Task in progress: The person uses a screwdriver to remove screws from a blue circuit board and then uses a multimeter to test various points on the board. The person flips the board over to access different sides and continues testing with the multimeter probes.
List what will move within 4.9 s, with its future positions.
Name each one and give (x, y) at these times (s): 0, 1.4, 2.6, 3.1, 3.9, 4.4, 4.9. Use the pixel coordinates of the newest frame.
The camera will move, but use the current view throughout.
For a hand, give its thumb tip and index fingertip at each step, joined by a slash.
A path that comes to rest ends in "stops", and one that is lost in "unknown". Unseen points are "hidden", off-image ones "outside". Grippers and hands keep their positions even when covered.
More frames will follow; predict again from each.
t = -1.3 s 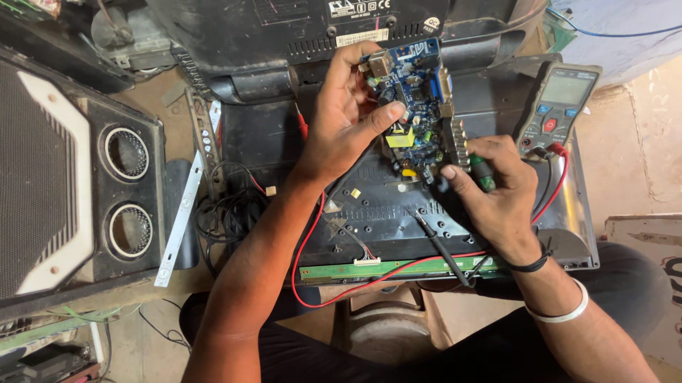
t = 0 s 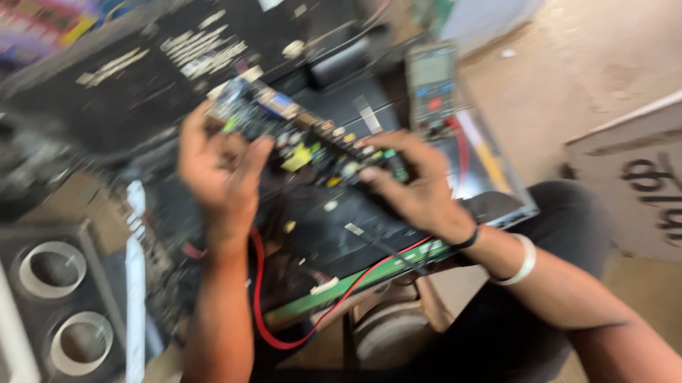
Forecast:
blue circuit board: (304, 138) (272, 176) (302, 167) stops
green-handled screwdriver: (392, 163) (372, 151) (370, 172) (373, 175) (380, 173) stops
left hand: (266, 144)/(223, 106) (234, 132)/(263, 124) (285, 166)/(275, 120) (282, 160)/(269, 116) stops
right hand: (365, 175)/(368, 144) (378, 194)/(370, 156) (363, 181)/(364, 164) (366, 175)/(369, 167) (374, 173)/(385, 165) stops

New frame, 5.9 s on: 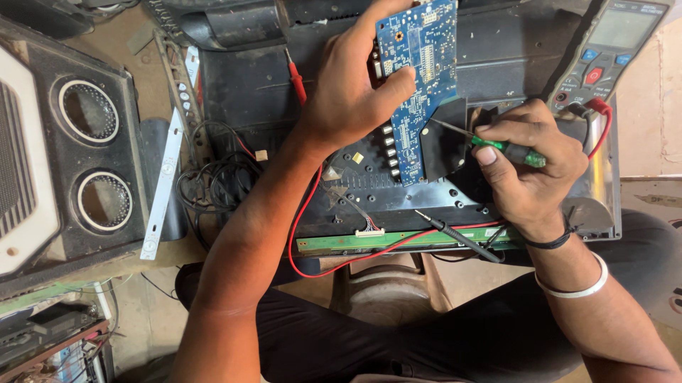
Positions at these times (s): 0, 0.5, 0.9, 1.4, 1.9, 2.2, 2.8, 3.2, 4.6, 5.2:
green-handled screwdriver: (487, 143) (485, 143) (483, 144) (474, 168) (477, 165) (468, 170) (465, 169) (463, 169) (491, 121) (484, 161)
left hand: (400, 76)/(407, 11) (409, 80)/(407, 8) (411, 80)/(410, 5) (402, 88)/(404, 12) (404, 82)/(402, 8) (405, 81)/(402, 9) (406, 83)/(403, 9) (404, 84)/(403, 8) (412, 52)/(398, 2) (412, 45)/outside
right hand: (476, 144)/(488, 128) (475, 147)/(486, 134) (475, 148)/(484, 133) (458, 170)/(465, 155) (467, 164)/(473, 151) (456, 171)/(461, 157) (449, 176)/(453, 157) (448, 177)/(453, 158) (471, 135)/(478, 121) (473, 173)/(469, 148)

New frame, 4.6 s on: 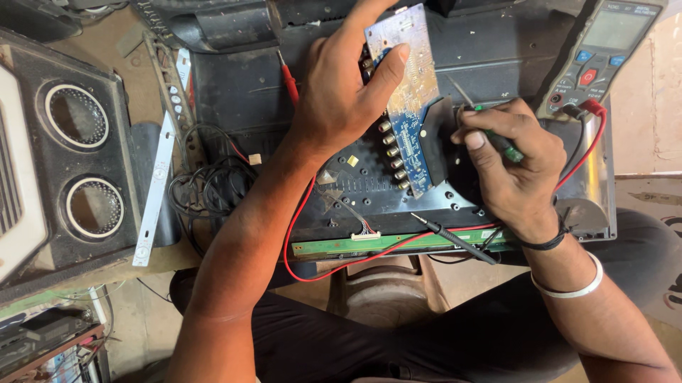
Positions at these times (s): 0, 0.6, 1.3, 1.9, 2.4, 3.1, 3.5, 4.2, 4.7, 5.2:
blue circuit board: (411, 99) (408, 89) (421, 89) (432, 93) (431, 90) (405, 87) (363, 103) (407, 158) stops
green-handled screwdriver: (486, 119) (479, 160) (500, 157) (490, 140) (504, 117) (477, 140) (475, 138) (494, 131) (508, 110) (492, 120)
left hand: (406, 50)/outside (407, 43)/outside (399, 41)/outside (409, 79)/outside (417, 70)/(399, 9) (383, 65)/(380, 9) (381, 62)/(383, 12) (422, 110)/(433, 40) (417, 146)/(468, 61) (416, 145)/(431, 126)
right hand: (467, 134)/(473, 120) (469, 172)/(464, 147) (482, 167)/(485, 132) (469, 156)/(477, 129) (465, 159)/(491, 123) (447, 181)/(464, 143) (445, 179)/(461, 141) (473, 145)/(487, 118) (500, 114)/(496, 106) (479, 125)/(499, 100)

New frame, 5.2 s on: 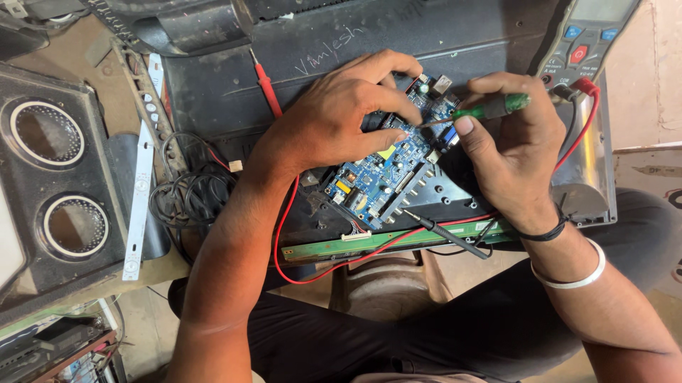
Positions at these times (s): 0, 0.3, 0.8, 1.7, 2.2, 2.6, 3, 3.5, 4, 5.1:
green-handled screwdriver: (473, 113) (467, 117) (466, 119) (462, 124) (461, 123) (464, 122) (462, 121) (471, 122) (466, 127) (507, 133)
left hand: (398, 142)/(411, 123) (396, 140)/(407, 127) (395, 139)/(412, 120) (394, 133)/(420, 108) (371, 104)/(412, 97) (371, 106)/(411, 99) (374, 107)/(411, 99) (372, 106)/(408, 99) (395, 111)/(404, 90) (398, 103)/(401, 85)
right hand: (460, 118)/(479, 91) (450, 124)/(466, 110) (451, 125)/(465, 114) (449, 128)/(462, 118) (453, 129)/(462, 120) (456, 126)/(466, 119) (450, 124)/(463, 116) (462, 123)/(468, 117) (452, 132)/(465, 123) (489, 133)/(513, 98)

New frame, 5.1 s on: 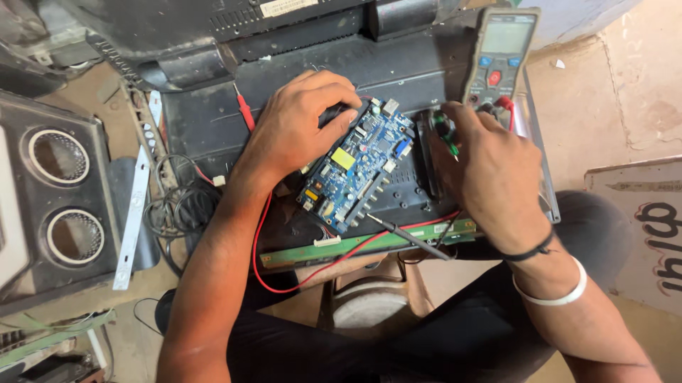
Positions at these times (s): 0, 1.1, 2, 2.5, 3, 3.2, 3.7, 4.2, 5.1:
green-handled screwdriver: (449, 140) (441, 166) stops
red multimeter probe: (245, 111) (255, 128) (255, 121) (258, 122) (253, 122) (244, 128) (337, 133) (358, 119) (342, 120)
black multimeter probe: (409, 237) (447, 258) (444, 207) (441, 215) (434, 209) (435, 210) (421, 213) (445, 235) (445, 235)
left hand: (354, 117)/(355, 102) (237, 183)/(239, 140) (259, 153)/(258, 128) (260, 153)/(257, 128) (254, 151)/(251, 127) (242, 158)/(238, 136) (331, 148)/(345, 127) (359, 155)/(356, 130) (355, 155)/(349, 144)
right hand: (432, 139)/(447, 110) (464, 278)/(477, 263) (472, 235)/(479, 222) (467, 235)/(472, 224) (467, 234)/(472, 223) (466, 233)/(472, 223) (444, 238)/(450, 219) (429, 165)/(427, 139) (398, 191)/(414, 165)

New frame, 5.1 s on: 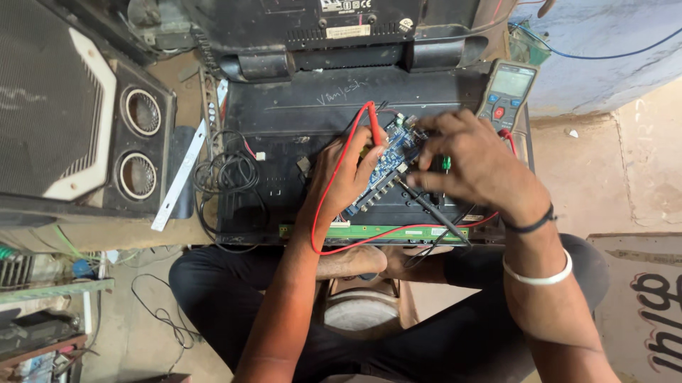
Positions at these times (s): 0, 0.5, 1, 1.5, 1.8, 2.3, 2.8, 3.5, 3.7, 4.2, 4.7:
blue circuit board: (375, 167) (379, 167) (378, 182) stops
red multimeter probe: (375, 127) (379, 127) (377, 126) (376, 156) (374, 166) (375, 175) (372, 155) (368, 138) stops
left hand: (383, 148)/(380, 138) (386, 149)/(381, 140) (385, 151)/(382, 142) (383, 175)/(381, 163) (382, 186)/(380, 178) (384, 191)/(380, 183) (384, 174)/(380, 167) (378, 157)/(380, 144) (378, 159)/(379, 147) (381, 157)/(381, 145) (383, 159)/(386, 151)
right hand: (412, 184)/(428, 167) (406, 205)/(417, 186) (402, 207)/(405, 158) (403, 227)/(393, 184) (403, 238)/(395, 195) (405, 241)/(392, 198) (407, 221)/(401, 178) (409, 207)/(403, 164) stops

